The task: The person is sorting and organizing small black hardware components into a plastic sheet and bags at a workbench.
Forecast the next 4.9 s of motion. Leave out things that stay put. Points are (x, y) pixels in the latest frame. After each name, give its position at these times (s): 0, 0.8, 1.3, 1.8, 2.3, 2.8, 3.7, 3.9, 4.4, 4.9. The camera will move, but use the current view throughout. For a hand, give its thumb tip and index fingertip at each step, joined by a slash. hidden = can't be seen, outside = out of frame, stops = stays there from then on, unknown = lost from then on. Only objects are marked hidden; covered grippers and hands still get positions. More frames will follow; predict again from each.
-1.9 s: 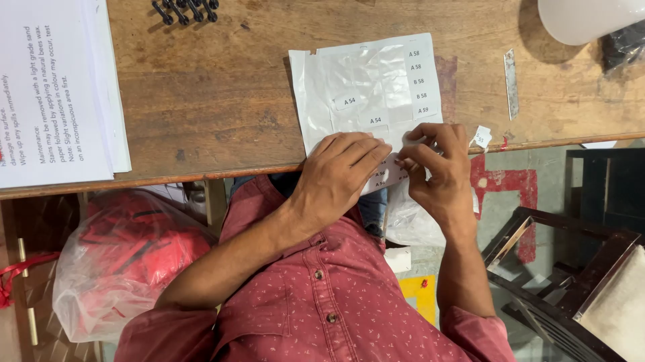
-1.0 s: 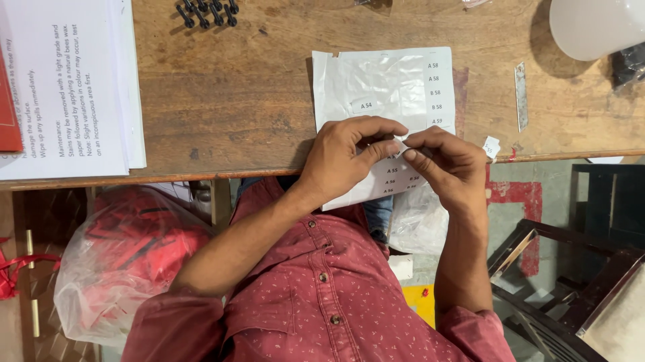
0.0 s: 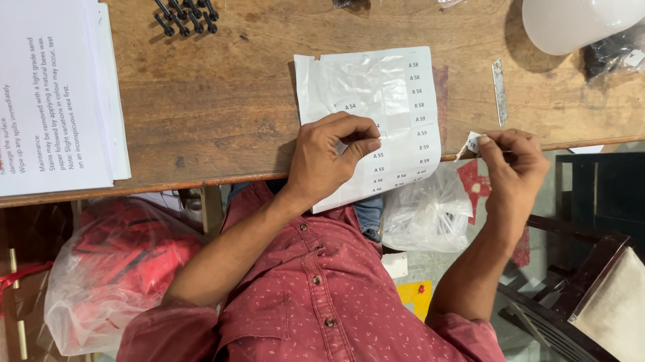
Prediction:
small clear bag of black screws: hidden hidden hidden outside (292, 63) (372, 93) (375, 106) (367, 104) (376, 100) (372, 106)
small white sticker label: (385, 138) (373, 123) (381, 122) (370, 118) (379, 107) (372, 84) hidden hidden hidden hidden
left hand: (379, 142)/(375, 133) (363, 126)/(372, 109) outside outside (283, 19)/outside (362, 65)/(343, 28) (367, 74)/(354, 29) (359, 67)/(346, 23) (382, 96)/(343, 23) (377, 97)/(340, 27)
right hand: (482, 140)/(488, 134) (381, 121)/(383, 112) (390, 107)/(390, 111) (377, 109)/(377, 107) (392, 100)/(387, 97) (376, 87)/(377, 84) (376, 93)/(380, 69) (376, 93)/(377, 66) (384, 85)/(385, 66) (380, 88)/(378, 72)

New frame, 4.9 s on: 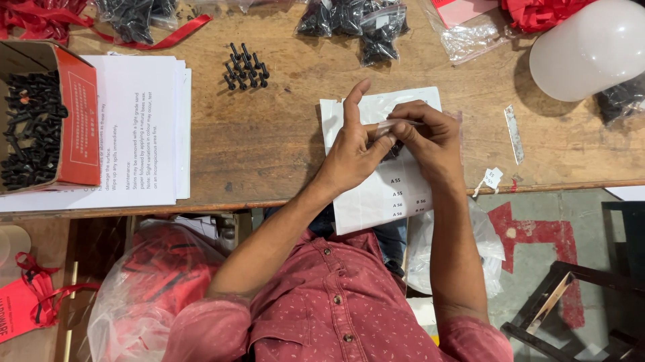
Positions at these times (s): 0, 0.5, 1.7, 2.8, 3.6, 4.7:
small clear bag of black screws: (389, 141) (390, 139) (416, 128) (394, 76) (378, 60) (378, 60)
left hand: (394, 134)/(363, 82) (386, 131)/(357, 80) (409, 141)/(385, 90) (372, 133)/(349, 100) (362, 126)/(342, 98) (368, 197)/(347, 144)
right hand: (396, 126)/(394, 114) (405, 124)/(392, 113) (419, 132)/(422, 131) (415, 66)/(414, 73) (426, 153)/(423, 146) (448, 148)/(447, 136)

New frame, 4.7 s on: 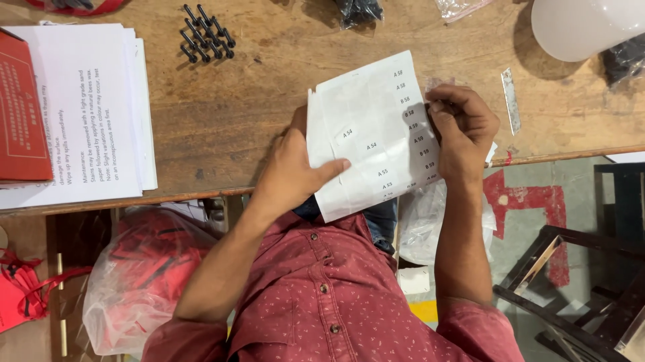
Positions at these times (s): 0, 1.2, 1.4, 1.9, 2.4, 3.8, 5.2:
white sheet of printed labels: (373, 136) (363, 132) (372, 126) (370, 128) (355, 144) stops
small white sticker label: hidden hidden hidden (385, 174) (396, 164) (397, 159) (359, 127)
left hand: (349, 167)/(323, 108) (338, 162)/(292, 109) (340, 161)/(298, 112) (331, 145)/(290, 97) (332, 144)/(298, 108) (389, 161)/(372, 136) (359, 138)/(343, 107)
right hand: (435, 108)/(435, 95) (385, 189)/(381, 163) (383, 189)/(381, 163) (386, 179)/(384, 171) (407, 169)/(407, 156) (403, 161)/(403, 153) (379, 106)/(401, 80)

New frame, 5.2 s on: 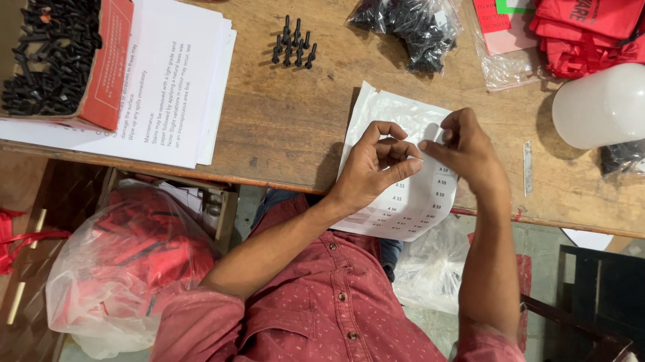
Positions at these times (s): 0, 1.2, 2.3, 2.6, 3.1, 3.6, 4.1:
small clear bag of black screws: hidden hidden (360, 81) (417, 132) (424, 140) (436, 150) (420, 153)
small white sticker label: (415, 158) (428, 148) (416, 147) (427, 139) (428, 130) hidden hidden
left hand: (416, 166)/(403, 138) (342, 110)/(342, 80) (350, 56)/(354, 39) (419, 120)/(418, 111) (428, 133)/(429, 118) (436, 137)/(440, 129) (430, 135)/(435, 132)
right hand: (423, 146)/(446, 129) (439, 150)/(437, 152) (427, 147)/(424, 150) (437, 142)/(436, 140) (424, 139)/(428, 140) (429, 146)/(452, 118) (437, 137)/(430, 129)

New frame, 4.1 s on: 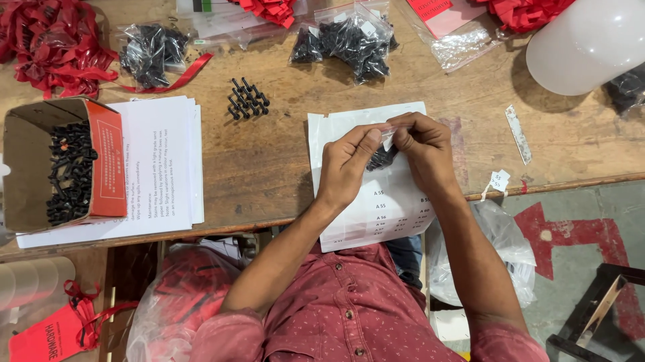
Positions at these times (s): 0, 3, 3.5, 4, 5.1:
small clear bag of black screws: (383, 151) (402, 125) (401, 121) (400, 117) (307, 112)
left hand: (377, 134)/(389, 128) (408, 130)/(384, 102) (435, 112)/(424, 102) (408, 120)/(375, 86) (338, 128)/(332, 121)

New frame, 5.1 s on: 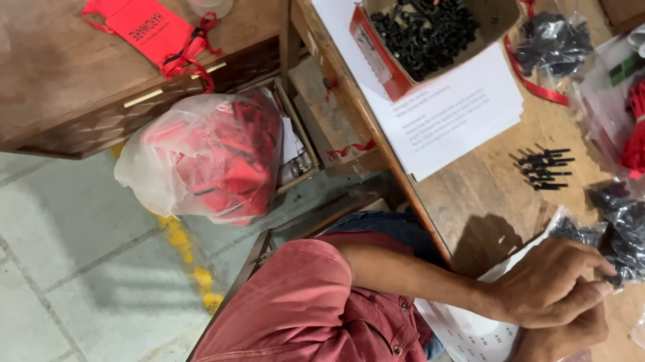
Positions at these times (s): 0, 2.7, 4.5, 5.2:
white sheet of printed labels: (494, 307) (494, 307) (494, 307) (509, 265)
small clear bag of black screws: (574, 233) hidden (554, 192) (554, 192)
stack of clear tape rolls: (210, 6) (177, 11) outside hidden
left hand: (599, 291)/(590, 274) (166, 8)/outside (469, 279)/(487, 276) (469, 281)/(493, 272)

